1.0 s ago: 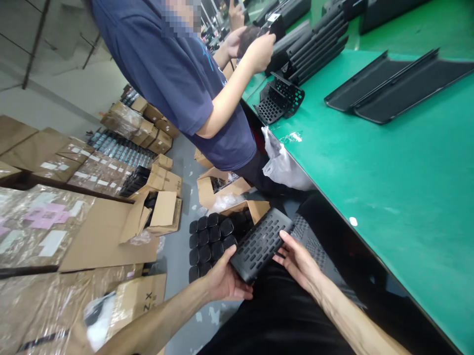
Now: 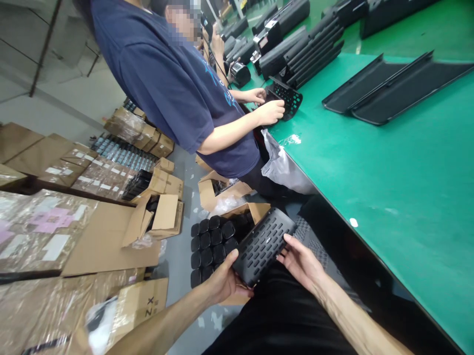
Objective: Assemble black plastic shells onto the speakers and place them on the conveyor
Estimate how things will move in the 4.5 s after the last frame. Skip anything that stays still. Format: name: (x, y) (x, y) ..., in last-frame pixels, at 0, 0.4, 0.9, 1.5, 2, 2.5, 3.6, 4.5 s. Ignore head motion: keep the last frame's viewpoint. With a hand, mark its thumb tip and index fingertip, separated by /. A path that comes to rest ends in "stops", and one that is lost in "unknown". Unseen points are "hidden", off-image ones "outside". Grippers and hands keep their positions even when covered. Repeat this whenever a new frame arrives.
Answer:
black patterned speaker shell: (263, 247) (264, 246) (264, 248) (264, 252) (270, 247) (281, 281) (292, 259) (294, 261)
left hand: (236, 248)/(255, 265) (235, 255)/(255, 265) (235, 254)/(255, 266) (234, 252)/(256, 277) (240, 257)/(268, 266) (263, 290)/(266, 242) (266, 234)/(269, 239) (267, 237)/(268, 231)
right hand: (282, 235)/(279, 235) (283, 236)/(283, 237) (285, 239)/(284, 237) (282, 240)/(281, 240) (281, 249)/(283, 221) (308, 315)/(288, 256) (315, 247)/(319, 245) (325, 255)/(317, 256)

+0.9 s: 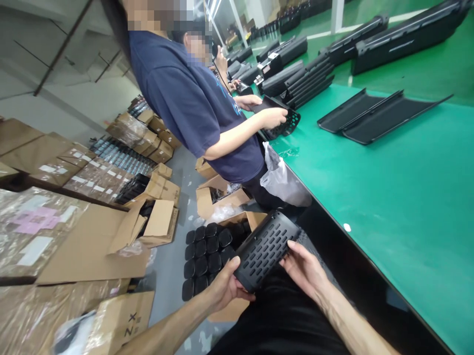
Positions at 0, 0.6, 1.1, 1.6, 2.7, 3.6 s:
black patterned speaker shell: (265, 250) (265, 255) (271, 249) (281, 283) (291, 264) (293, 265)
left hand: (237, 255)/(254, 270) (235, 255)/(255, 281) (241, 259)/(268, 270) (265, 289)/(267, 245) (266, 239)/(268, 245) (267, 241)/(268, 236)
right hand: (285, 242)/(284, 240) (282, 243)/(281, 244) (282, 249)/(283, 225) (307, 317)/(288, 258) (313, 252)/(316, 251) (322, 260)/(314, 262)

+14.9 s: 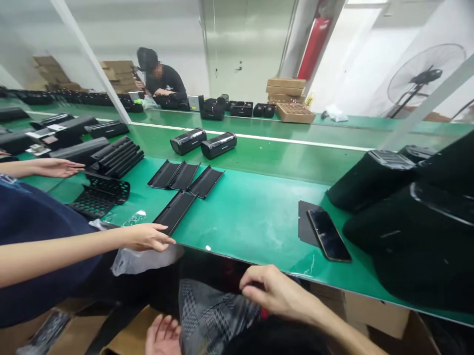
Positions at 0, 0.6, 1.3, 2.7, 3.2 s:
curved black plastic panel: (206, 181) (208, 181) (264, 251) (267, 249) (265, 246)
right hand: (248, 296)/(242, 299) (211, 180)/(215, 182) (281, 242)/(275, 247) (290, 253)/(291, 257) (286, 257)/(286, 255)

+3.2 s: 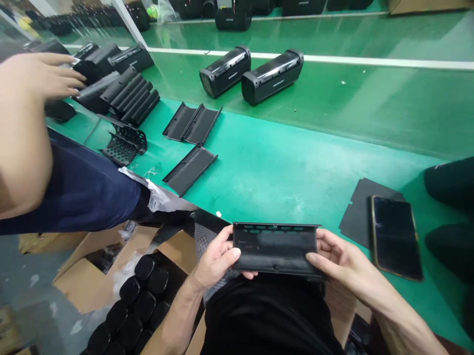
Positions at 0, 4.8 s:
left hand: (240, 249)/(245, 232) (160, 299)/(190, 256)
right hand: (306, 252)/(306, 243) (205, 299)/(207, 247)

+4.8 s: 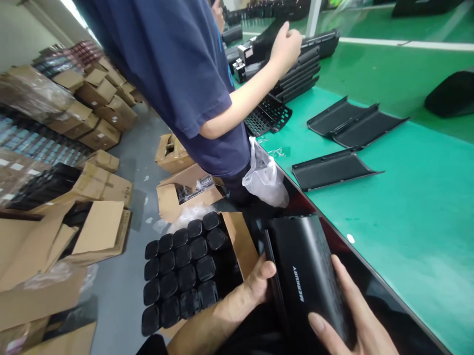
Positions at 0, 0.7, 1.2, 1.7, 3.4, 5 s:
black patterned speaker shell with logo: (307, 281) (297, 275) (291, 256) (299, 291) (368, 309) outside
left hand: (273, 266)/(294, 247) (277, 260)/(296, 247) (267, 245)/(275, 242) (263, 268)/(263, 239) (297, 300)/(342, 259) (366, 215)/(429, 241)
right hand: (314, 308)/(332, 257) (301, 294)/(321, 251) (300, 294)/(322, 267) (332, 322)/(336, 285) outside/(460, 293) outside

